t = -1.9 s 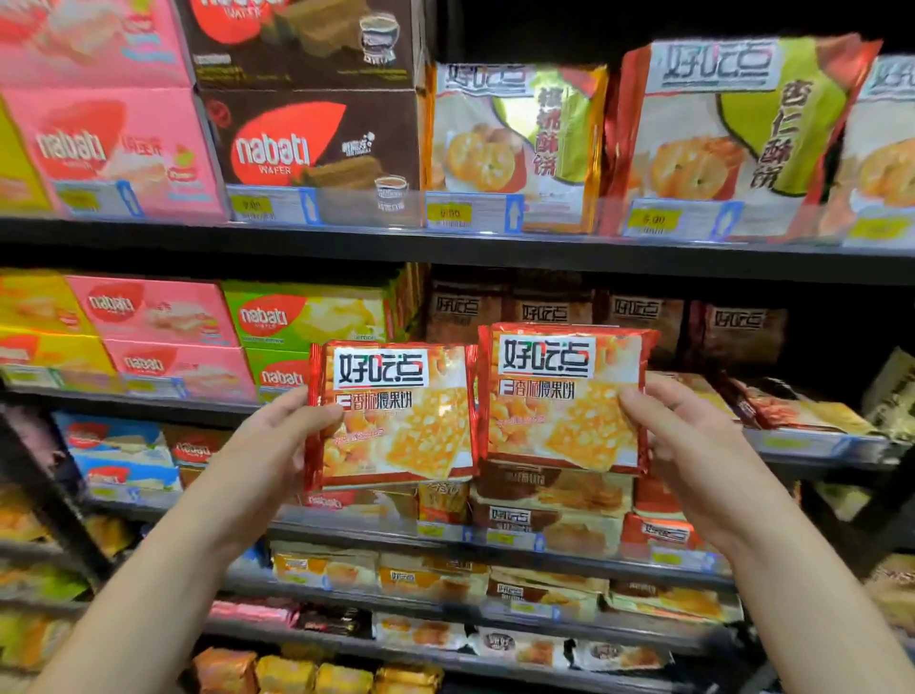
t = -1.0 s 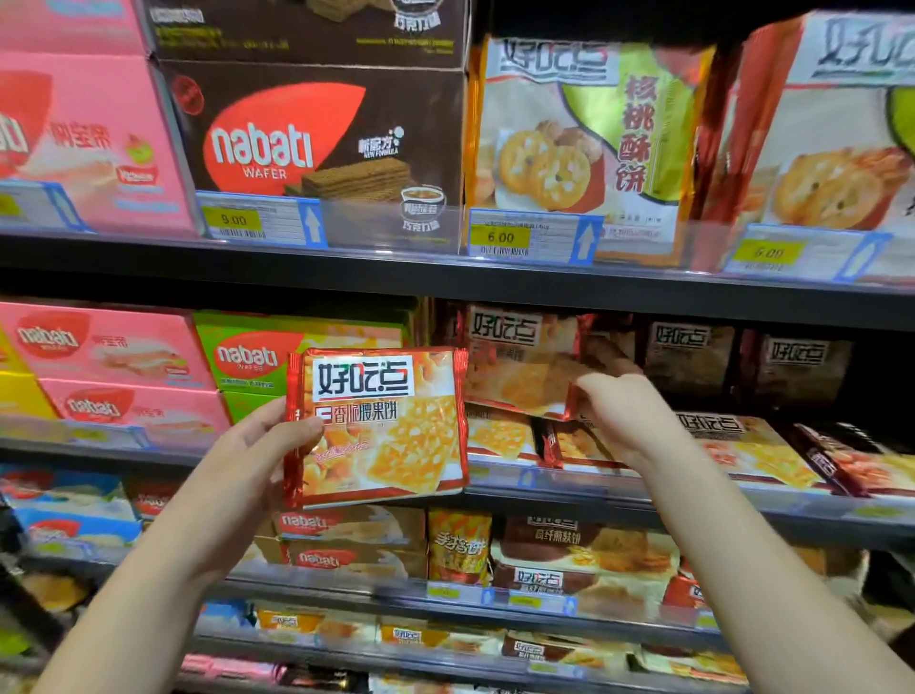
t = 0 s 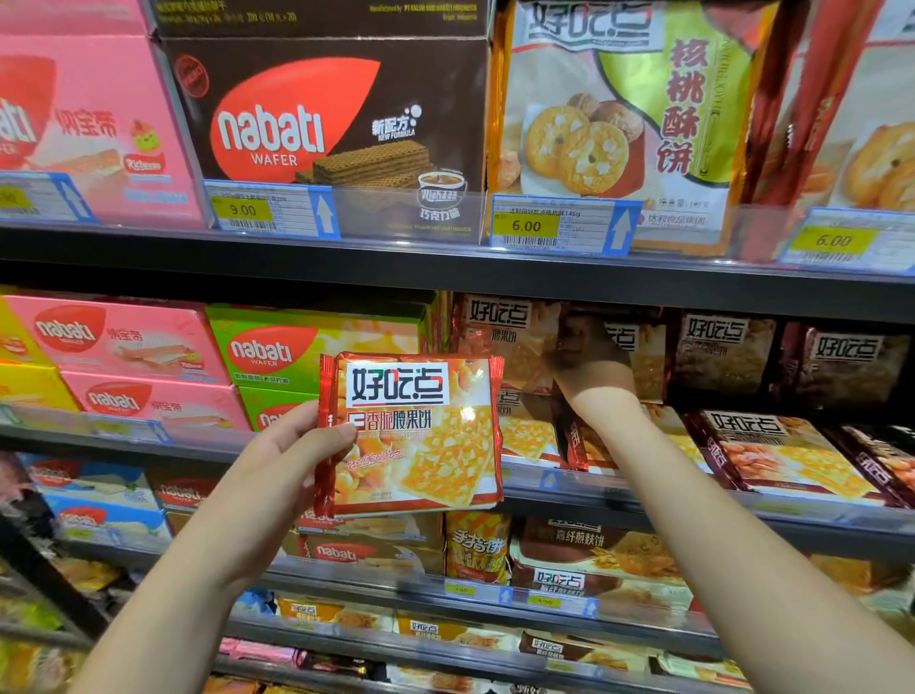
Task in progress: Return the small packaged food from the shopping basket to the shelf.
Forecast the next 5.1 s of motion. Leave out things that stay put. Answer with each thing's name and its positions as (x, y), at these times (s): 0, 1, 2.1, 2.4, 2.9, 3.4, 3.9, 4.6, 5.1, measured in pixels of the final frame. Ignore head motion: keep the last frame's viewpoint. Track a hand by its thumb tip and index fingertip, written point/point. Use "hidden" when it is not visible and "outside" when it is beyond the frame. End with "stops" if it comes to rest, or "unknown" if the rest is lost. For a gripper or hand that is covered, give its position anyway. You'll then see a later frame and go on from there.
red-orange cashew biscuit packet: (410, 434) (641, 370) (630, 350) (630, 350) hidden hidden hidden hidden hidden
left hand: (354, 431)/(371, 410) (595, 365)/(574, 383) (585, 392)/(572, 351) (525, 421)/(512, 366) outside/(200, 663) unknown
right hand: (552, 348)/(560, 338) (711, 370)/(708, 360) (620, 396)/(644, 394) (542, 431)/(539, 365) (326, 655)/(295, 547) unknown

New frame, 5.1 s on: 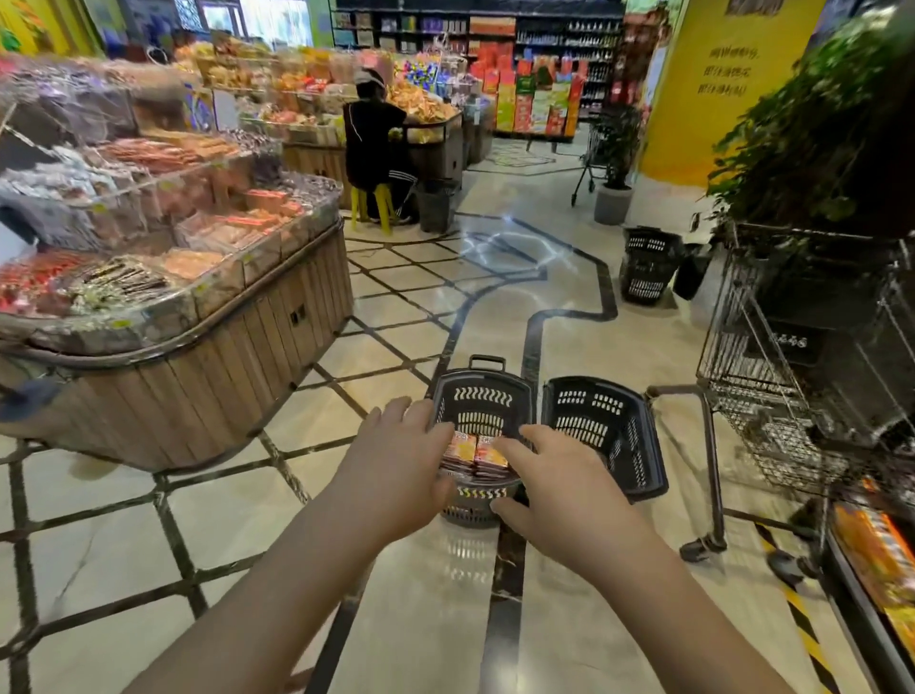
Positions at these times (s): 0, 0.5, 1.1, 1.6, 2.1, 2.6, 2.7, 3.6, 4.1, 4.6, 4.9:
red-orange cashew biscuit packet: hidden (489, 488) (489, 488) (489, 488) (489, 488) (489, 488) (489, 488) (485, 494) (487, 470) (524, 343) (561, 276)
red-orange cashew biscuit packet: hidden (456, 484) (456, 484) (456, 484) (456, 484) (456, 484) (456, 484) (458, 478) (461, 459) (476, 328) (491, 250)
left hand: (459, 472)/(456, 418) (450, 357)/(451, 332) (476, 325)/(475, 315) (465, 393)/(466, 384) (459, 466)/(459, 458) (460, 487)/(447, 481) (464, 487)/(447, 479) (462, 477)/(449, 476) (462, 455)/(454, 456) (468, 322)/(472, 325) (482, 239)/(480, 252)
right hand: (490, 487)/(495, 435) (466, 365)/(474, 335) (492, 323)/(496, 310) (485, 401)/(492, 391) (478, 464)/(483, 457) (481, 476)/(485, 470) (481, 479)/(487, 475) (492, 491)/(497, 494) (490, 463)/(497, 466) (532, 336)/(532, 337) (577, 267)/(572, 273)

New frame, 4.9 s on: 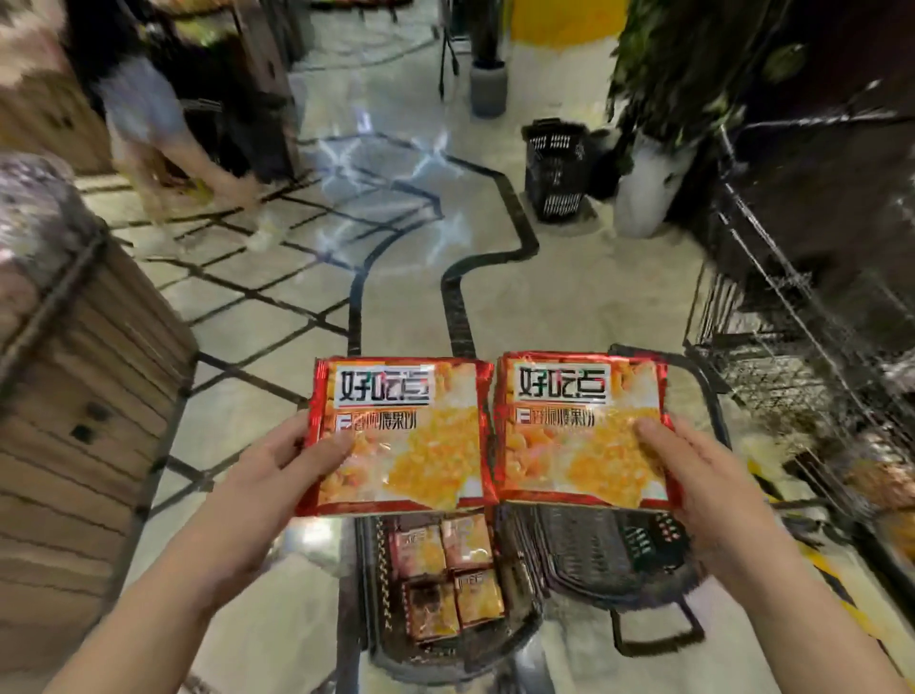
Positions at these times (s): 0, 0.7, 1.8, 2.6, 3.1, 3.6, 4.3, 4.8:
red-orange cashew biscuit packet: (583, 431) outside hidden hidden hidden hidden hidden hidden
red-orange cashew biscuit packet: (400, 435) (628, 532) hidden hidden hidden hidden hidden hidden
left hand: (368, 442)/(370, 430) (567, 492)/(603, 478) unknown
right hand: (637, 431)/(610, 421) outside unknown

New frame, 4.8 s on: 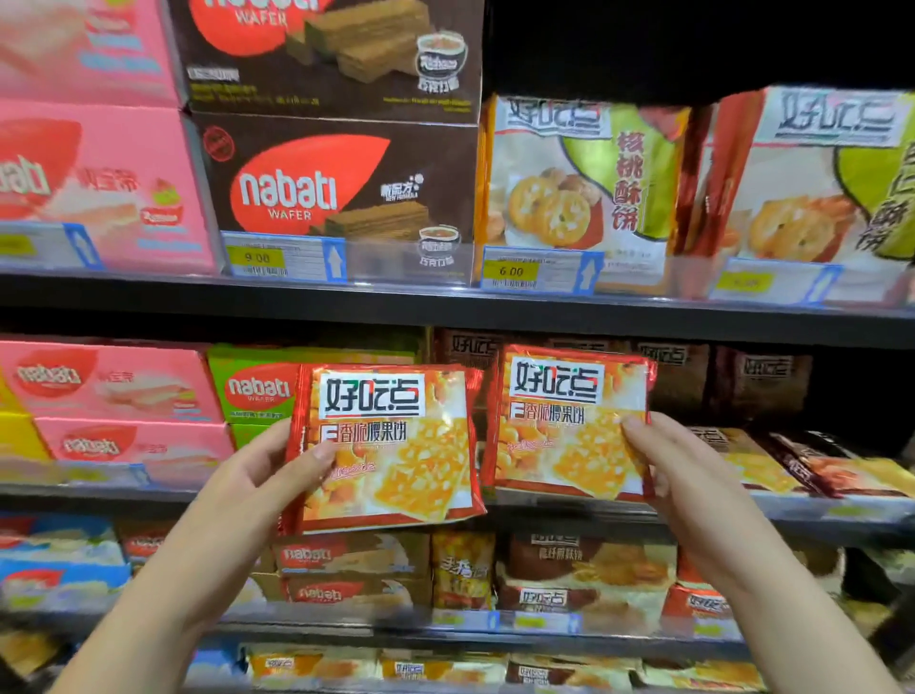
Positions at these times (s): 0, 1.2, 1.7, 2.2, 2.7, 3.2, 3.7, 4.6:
red-orange cashew biscuit packet: (569, 424) (485, 383) (489, 379) (489, 379) (489, 379) (489, 379) (489, 379) hidden
red-orange cashew biscuit packet: (386, 448) (401, 457) (473, 456) (597, 394) (605, 395) (601, 394) (617, 393) hidden
left hand: (353, 451)/(354, 421) (347, 460)/(358, 432) (437, 445)/(427, 429) (564, 393)/(543, 399) (561, 407)/(559, 426) (558, 409)/(547, 403) (586, 482)/(575, 410) unknown
right hand: (621, 415)/(598, 412) (543, 417)/(545, 417) (548, 410)/(568, 418) (693, 429)/(705, 399) (733, 452)/(730, 421) (697, 458)/(694, 418) (646, 483)/(633, 429) unknown

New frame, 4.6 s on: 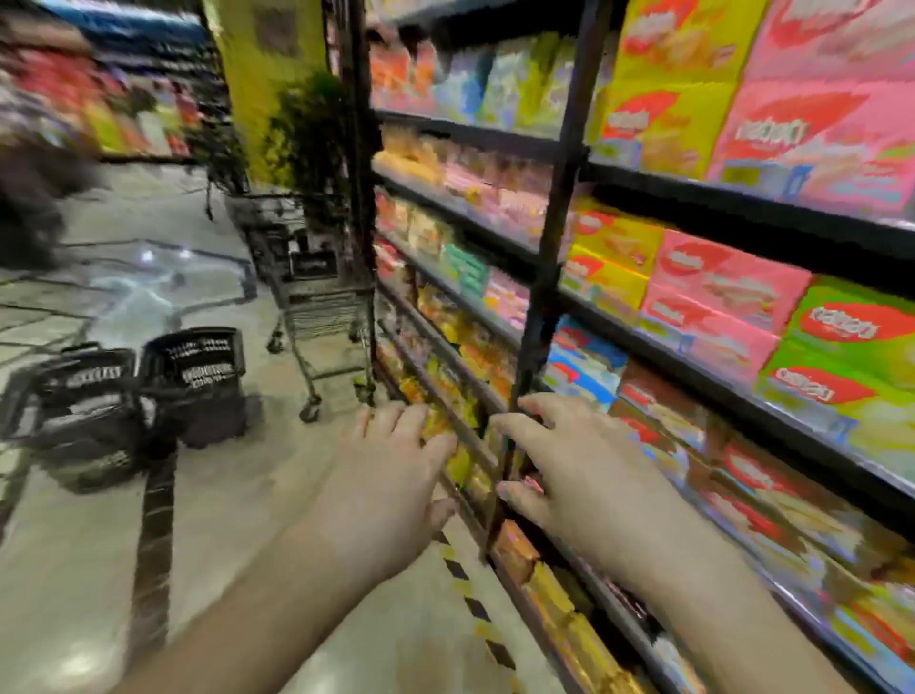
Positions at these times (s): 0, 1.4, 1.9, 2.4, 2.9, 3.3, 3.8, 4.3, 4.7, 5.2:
left hand: (466, 487)/(459, 415) outside outside outside outside (38, 383)/(44, 379) (68, 442)/(75, 436) (62, 467)/(74, 467) (80, 461)/(83, 462) (80, 457)/(75, 463)
right hand: (490, 478)/(487, 412) outside outside outside (20, 309)/(27, 305) (65, 376)/(73, 372) (99, 429)/(106, 425) (106, 452)/(136, 443) (112, 448)/(132, 446) (108, 451)/(117, 450)

